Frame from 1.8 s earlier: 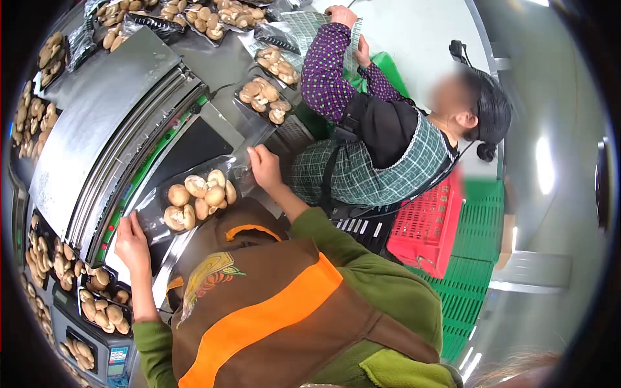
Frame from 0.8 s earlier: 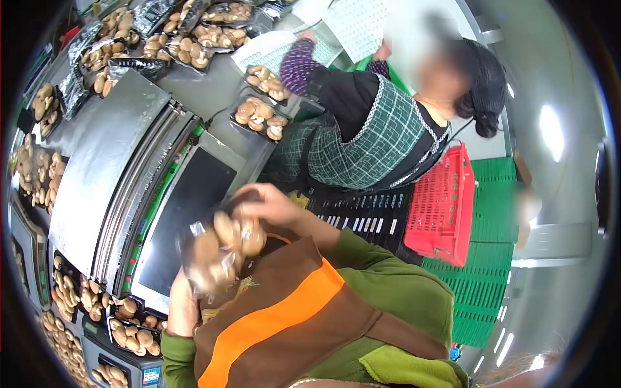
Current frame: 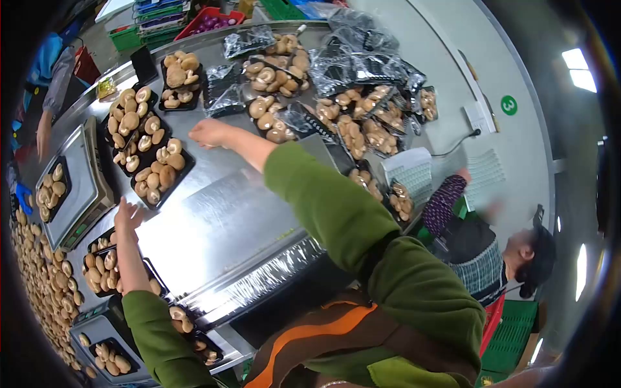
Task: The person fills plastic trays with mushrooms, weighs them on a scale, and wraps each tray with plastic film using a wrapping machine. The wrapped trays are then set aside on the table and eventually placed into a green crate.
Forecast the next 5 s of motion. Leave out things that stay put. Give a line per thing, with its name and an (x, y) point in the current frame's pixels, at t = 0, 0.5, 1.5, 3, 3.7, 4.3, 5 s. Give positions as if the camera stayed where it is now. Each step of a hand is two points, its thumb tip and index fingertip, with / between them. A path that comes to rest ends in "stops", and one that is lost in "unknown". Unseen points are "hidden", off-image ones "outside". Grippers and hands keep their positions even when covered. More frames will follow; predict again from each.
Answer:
black tray of mushrooms: (160, 173) (158, 152) (267, 228) (292, 282) (311, 304) (326, 259) (377, 165)
black tray of mushrooms: (51, 189) (51, 189) (51, 189) (51, 189) (51, 189) (51, 189) (172, 225)
clear plastic film: (264, 279) (264, 279) (280, 266) hidden hidden hidden hidden
left hand: (122, 194)/(131, 202) (112, 171)/(127, 172) (181, 306)/(193, 326) (262, 314)/(264, 320) (313, 308)/(311, 298) (339, 306)/(338, 297) (204, 245)/(147, 240)
right hand: (187, 136)/(193, 140) (185, 115)/(184, 118) (352, 195)/(364, 205) (354, 269)/(352, 274) (363, 309)/(363, 312) (396, 273)/(387, 271) (155, 231)/(143, 206)

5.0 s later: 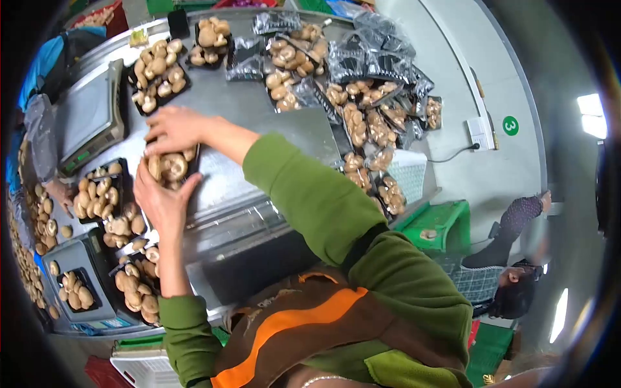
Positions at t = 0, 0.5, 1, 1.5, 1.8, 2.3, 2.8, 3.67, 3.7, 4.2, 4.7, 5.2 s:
black tray of mushrooms: (171, 160) (254, 161) (254, 161) (254, 161) (254, 168) (254, 163) (283, 250) (336, 315) (336, 314) (334, 233) (348, 139) (348, 139)
clear plastic film: hidden hidden (273, 222) (243, 140) (260, 167) hidden hidden hidden hidden hidden hidden hidden
left hand: (194, 177)/(143, 157) (235, 201)/(207, 156) (210, 240)/(210, 258) (197, 126)/(198, 120) (229, 164)/(218, 151) (194, 172)/(203, 183) (236, 258)/(233, 268) (342, 298)/(362, 278) (360, 293)/(372, 273) (342, 270)/(341, 270) (100, 300)/(97, 292) (53, 265)/(46, 262)
right hand: (153, 152)/(150, 132) (310, 144)/(314, 131) (330, 194)/(335, 207) (293, 87)/(278, 96) (281, 112)/(282, 131) (317, 135)/(309, 141) (346, 240)/(341, 246) (349, 294)/(336, 298) (351, 292)/(338, 292) (382, 231)/(376, 226) (210, 214)/(198, 214) (85, 282)/(89, 282)

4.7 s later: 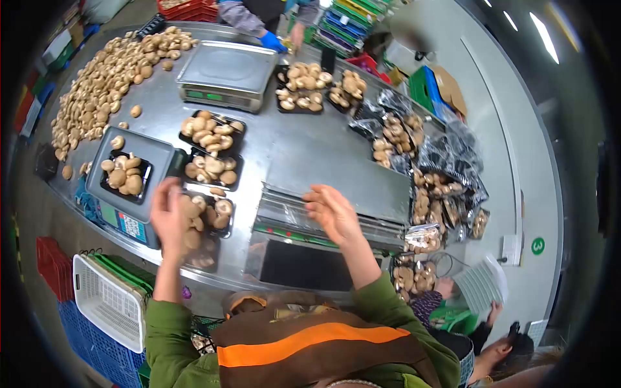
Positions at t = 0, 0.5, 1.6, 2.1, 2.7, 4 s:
black tray of mushrooms: (125, 175) (125, 175) (134, 171) (317, 166) (354, 182) (347, 186)
brown mushroom: (117, 143) hidden (109, 171) (288, 157) (338, 171) (327, 173)
left hand: (175, 190)/(174, 183) (122, 139)/(116, 133) (112, 159)/(109, 155) (289, 154)/(285, 140) (347, 199)/(356, 154) (292, 210)/(279, 209)
right hand: (327, 193)/(313, 190) (154, 173)/(155, 177) (157, 169)/(160, 165) (346, 166)/(341, 172) (375, 184)/(375, 174) (381, 234)/(385, 237)

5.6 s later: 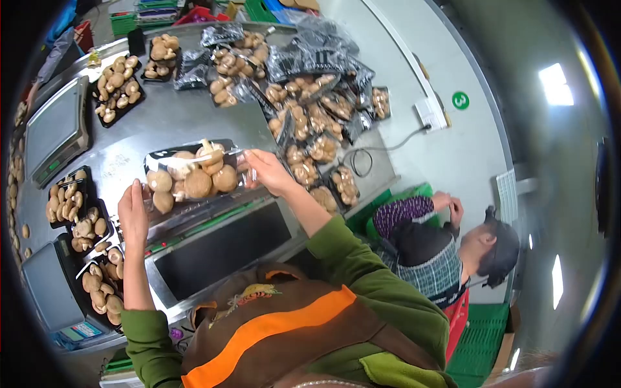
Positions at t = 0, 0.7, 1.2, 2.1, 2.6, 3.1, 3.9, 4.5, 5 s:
black tray of mushrooms: (192, 175) (236, 259) (225, 313) (359, 160) stops
black tray of mushrooms: hidden hidden hidden (48, 113) (48, 113) (90, 145) (175, 161) (185, 155) (181, 159)
clear plastic film: (196, 177) hidden hidden hidden hidden (164, 208) hidden hidden (200, 193)
left hand: (137, 183)/(147, 197) (202, 245)/(198, 251) (250, 274)/(273, 274) (131, 186)/(136, 178) (114, 92)/(114, 90) (46, 170)/(54, 168) (149, 136)/(152, 139) (179, 185)/(169, 133) (137, 205)/(123, 201)
right hand: (245, 153)/(239, 164) (301, 244)/(302, 252) (247, 307)/(240, 295) (300, 141)/(287, 138) (145, 68)/(144, 72) (109, 104)/(107, 116) (211, 158)/(215, 154) (217, 160)/(223, 160) (255, 167)/(262, 168)

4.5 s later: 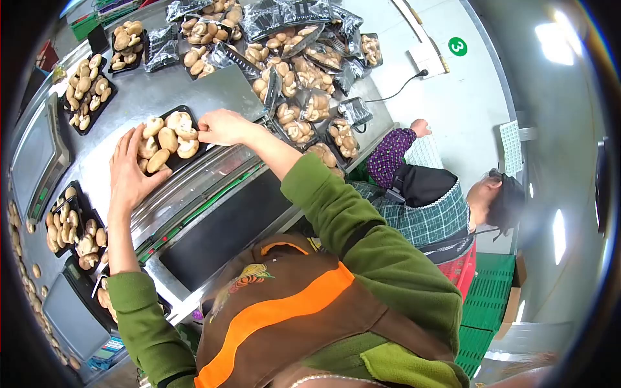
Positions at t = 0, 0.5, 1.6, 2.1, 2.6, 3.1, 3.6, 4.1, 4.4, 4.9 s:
black tray of mushrooms: (165, 142) (162, 147) (164, 148) (168, 157) (231, 234) (258, 229) (279, 294) (347, 124) hidden hidden
clear plastic film: hidden (189, 179) (164, 150) (171, 163) hidden hidden hidden hidden hidden hidden
left hand: (165, 176)/(143, 124) (127, 210)/(113, 210) (116, 150)/(123, 147) (116, 192)/(130, 204) (176, 249)/(181, 263) (219, 218)/(220, 214) (278, 290)/(270, 278) (235, 232)/(241, 224) (65, 169)/(71, 161) (69, 106)/(71, 110)
right hand: (201, 138)/(208, 136) (243, 137)/(251, 135) (181, 89)/(181, 103) (223, 119)/(219, 131) (267, 197)/(275, 210) (286, 220)/(270, 219) (336, 270)/(320, 254) (346, 147)/(327, 145) (206, 70)/(198, 75) (105, 58)/(106, 63)

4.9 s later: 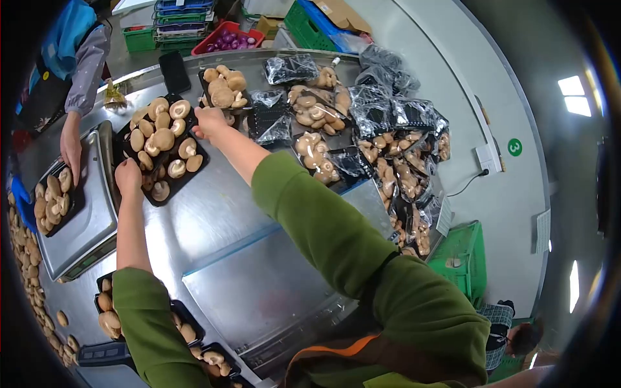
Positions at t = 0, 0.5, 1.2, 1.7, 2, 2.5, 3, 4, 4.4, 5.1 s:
black tray of mushrooms: (158, 127) (230, 167) (325, 274) (325, 274) (325, 274) (327, 279) (369, 331) (412, 366) (461, 369) (463, 242)
clear plastic film: hidden (321, 317) (328, 309) (336, 310) (378, 285) (311, 272) hidden hidden hidden hidden
left hand: (132, 157)/(133, 159) (181, 192)/(173, 184) (291, 347)/(268, 356) (294, 351)/(292, 363) (317, 367)/(325, 343) (287, 285)/(274, 281) (312, 348)/(312, 353) (363, 343)/(365, 344) (415, 374)/(410, 364) (291, 351)/(238, 376)
right hand: (195, 111)/(193, 118) (281, 170)/(276, 163) (377, 279)/(381, 273) (386, 275)/(390, 281) (449, 220)/(435, 232) (350, 225)/(344, 234) (395, 286)/(390, 298) (397, 363)/(387, 365) (440, 359)/(430, 350) (328, 276)/(314, 268)

